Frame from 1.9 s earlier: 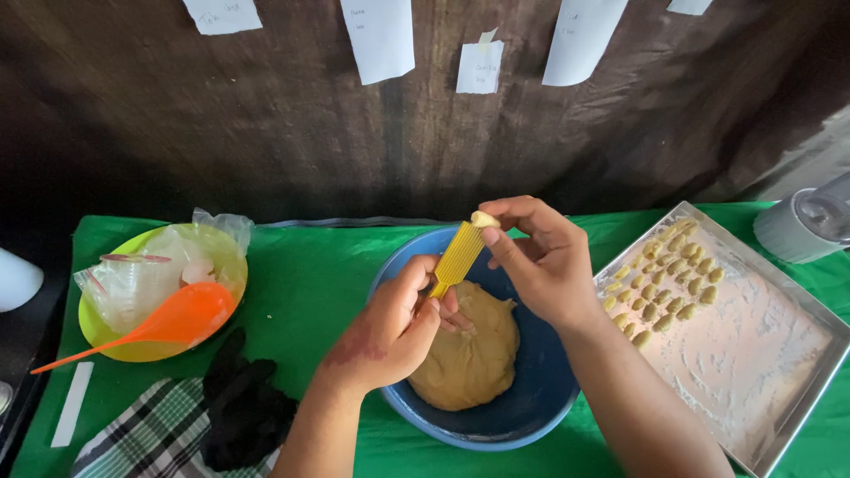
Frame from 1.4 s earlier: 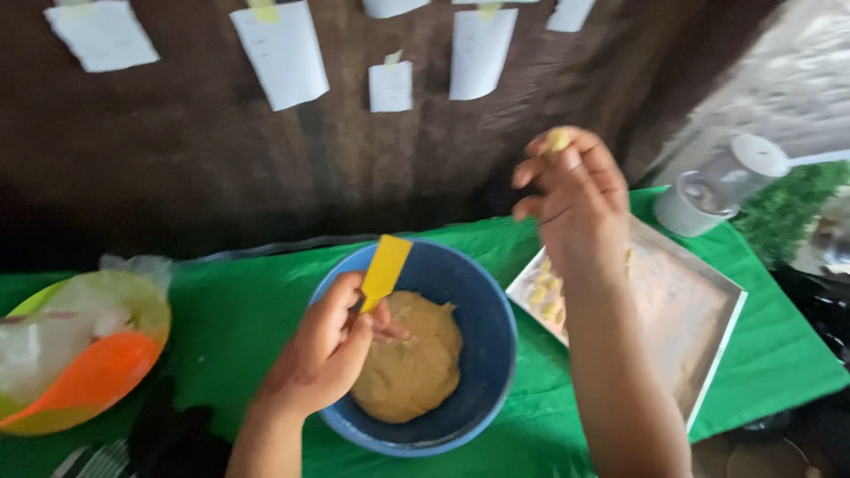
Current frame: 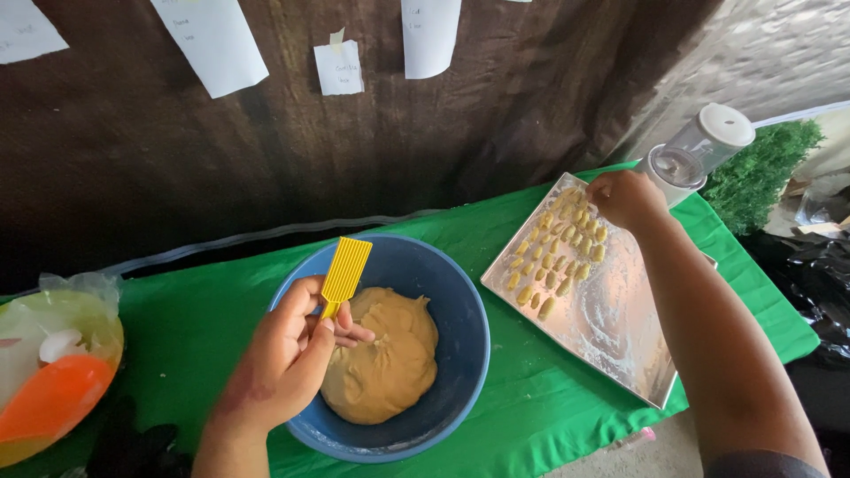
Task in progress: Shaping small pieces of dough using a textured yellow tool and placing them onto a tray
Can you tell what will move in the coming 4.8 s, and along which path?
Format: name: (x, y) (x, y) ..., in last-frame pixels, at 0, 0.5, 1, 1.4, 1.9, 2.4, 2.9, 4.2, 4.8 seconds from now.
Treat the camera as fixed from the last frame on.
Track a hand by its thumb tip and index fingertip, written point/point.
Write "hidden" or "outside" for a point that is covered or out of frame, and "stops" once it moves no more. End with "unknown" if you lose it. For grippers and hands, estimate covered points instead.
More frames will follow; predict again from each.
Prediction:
yellow ridged paddle: (345, 274) (346, 272) (345, 272) (343, 269) (311, 253) (289, 252) (288, 220) (111, 394) (197, 350)
black gloves: (133, 447) (133, 447) (133, 447) (133, 447) (133, 447) (133, 447) (133, 447) (133, 447) (187, 401)
left hand: (327, 318)/(348, 304) (329, 316)/(348, 308) (330, 317)/(347, 308) (330, 312)/(346, 299) (314, 290)/(318, 279) (301, 279)/(304, 258) (296, 248)/(300, 233) (124, 407)/(92, 385) (216, 398)/(182, 325)
right hand: (600, 195)/(587, 197) (604, 200)/(584, 193) (604, 201)/(586, 197) (576, 172)/(566, 164) (350, 287)/(343, 262) (333, 265)/(323, 245) (370, 300)/(355, 297) (361, 310)/(349, 298) (365, 311)/(351, 294)

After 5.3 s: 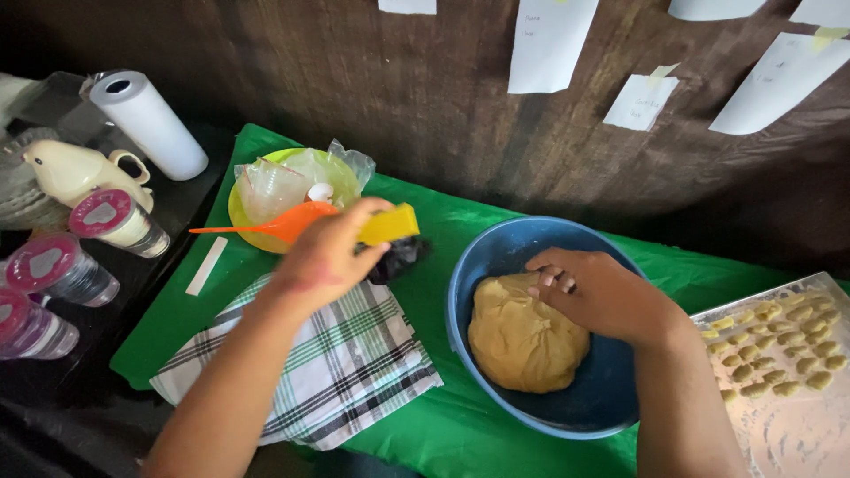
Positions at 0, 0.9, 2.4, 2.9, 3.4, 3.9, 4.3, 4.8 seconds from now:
yellow ridged paddle: (386, 227) (139, 269) (438, 178) (569, 208) (555, 209) stops
black gloves: (397, 256) (216, 297) (234, 295) stops
large dough lump: (527, 333) (527, 333) (527, 333) (527, 333) (527, 333) (527, 333) (537, 317) (523, 331)
left hand: (383, 250)/(388, 205) (156, 303)/(119, 261) (447, 214)/(435, 186) (562, 230)/(559, 216) (543, 230)/(545, 223) stops
right hand: (542, 290)/(528, 269) (538, 289)/(528, 272) (547, 280)/(532, 264) (552, 291)/(551, 281) (539, 331)/(541, 318) (536, 328)/(528, 319) (494, 357)/(489, 349) (512, 318)/(501, 314)

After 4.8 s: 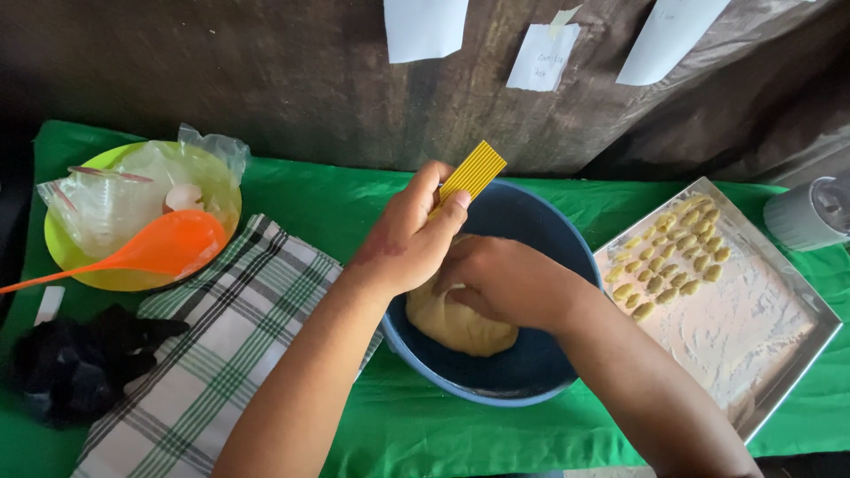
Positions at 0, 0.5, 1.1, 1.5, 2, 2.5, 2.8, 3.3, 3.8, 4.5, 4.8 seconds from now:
right hand: (447, 296)/(435, 293) (442, 300)/(438, 302) (450, 293)/(453, 280) (473, 261)/(457, 260) (474, 275)/(453, 270) (474, 278)/(458, 278) (470, 283)/(454, 271) (475, 274)/(459, 268) (482, 242)/(469, 237) (474, 268)/(469, 254) (480, 276)/(472, 264)

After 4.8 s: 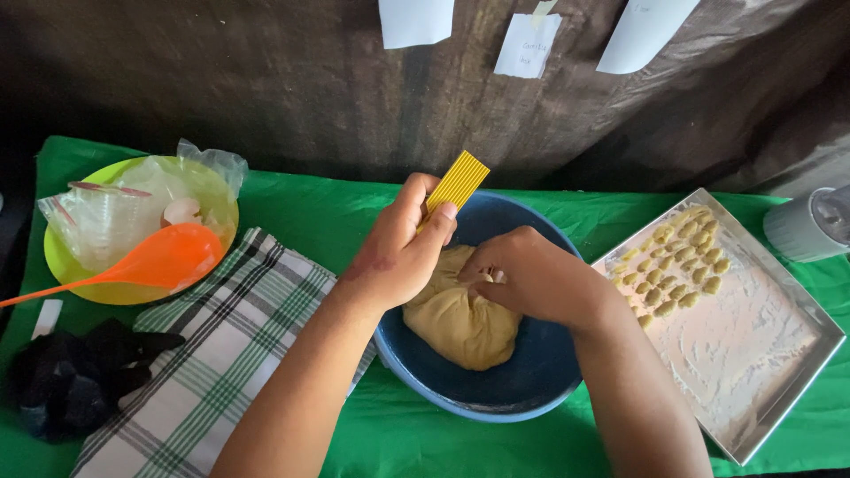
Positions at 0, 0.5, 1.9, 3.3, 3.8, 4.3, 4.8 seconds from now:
yellow ridged paddle: (457, 185) (459, 210) (437, 176) (470, 202) (470, 201) (465, 211) (475, 220)
small soft dough piece: hidden (480, 255) (478, 221) (465, 222) (464, 223) (462, 227) (469, 228)
left hand: (448, 209)/(451, 203) (460, 252)/(452, 212) (432, 211)/(435, 194) (459, 220)/(481, 220) (465, 218)/(486, 221) (472, 241)/(483, 222) (475, 238)/(481, 241)
right hand: (474, 288)/(467, 277) (478, 261)/(466, 253) (477, 226)/(463, 199) (464, 231)/(463, 211) (475, 220)/(468, 213) (477, 220)/(472, 213) (468, 229)/(490, 165)

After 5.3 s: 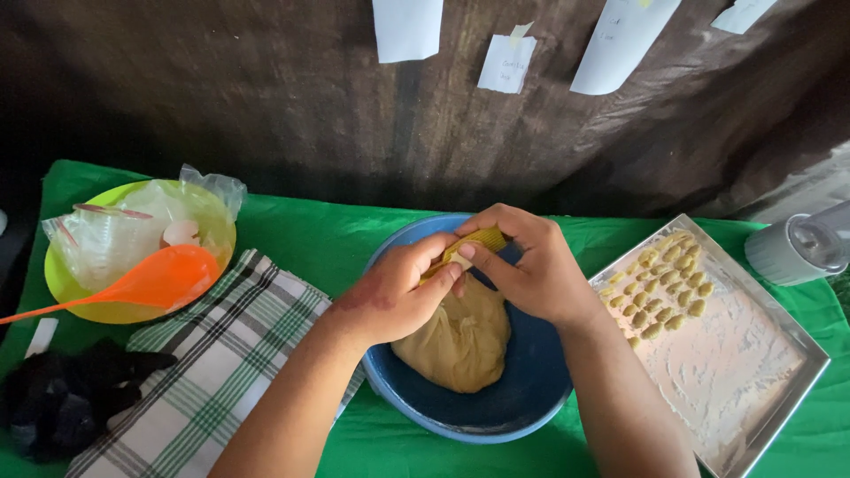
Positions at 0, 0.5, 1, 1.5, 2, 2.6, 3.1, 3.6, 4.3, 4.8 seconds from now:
left hand: (468, 270)/(479, 258) (464, 268)/(479, 260) (457, 251)/(468, 268) (464, 253)/(475, 263) (462, 270)/(473, 264) (464, 277)/(474, 266) (459, 253)/(463, 273) (457, 253)/(456, 279) (461, 252)/(455, 281) (455, 248)/(451, 284)
right hand: (461, 248)/(457, 234) (463, 243)/(461, 238) (454, 263)/(450, 224) (463, 259)/(451, 224) (463, 256)/(456, 230) (473, 239)/(462, 226) (478, 241)/(460, 223) (470, 249)/(461, 223) stops

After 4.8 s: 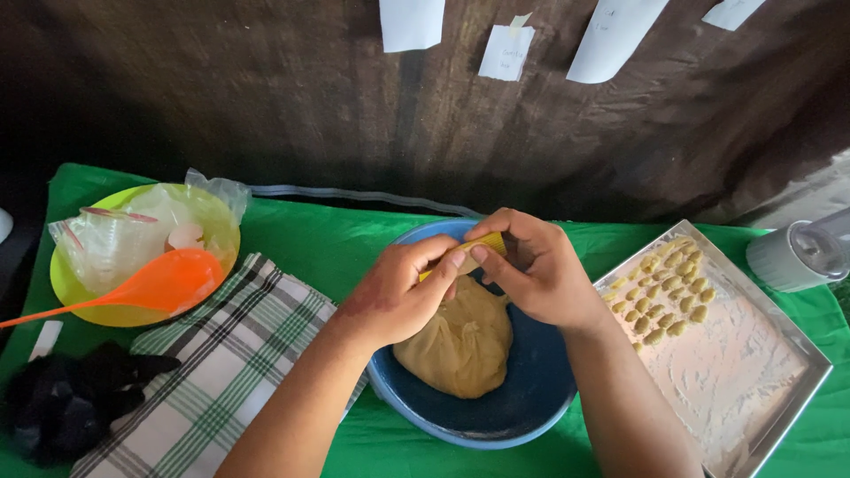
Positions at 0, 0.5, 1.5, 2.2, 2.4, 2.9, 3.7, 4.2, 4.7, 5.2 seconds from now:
left hand: (458, 252)/(455, 288) (458, 254)/(459, 287) (458, 262)/(463, 263) (456, 255)/(452, 282) (459, 253)/(452, 284) (458, 255)/(453, 286) (454, 252)/(459, 268) (463, 253)/(458, 283) (469, 256)/(449, 290) (468, 253)/(443, 286)
right hand: (474, 254)/(467, 242) (474, 249)/(468, 241) (478, 256)/(465, 209) (487, 242)/(467, 216) (485, 242)/(466, 220) (483, 240)/(465, 224) (472, 251)/(466, 246) (474, 244)/(463, 249) (475, 238)/(465, 257) (483, 241)/(464, 242)

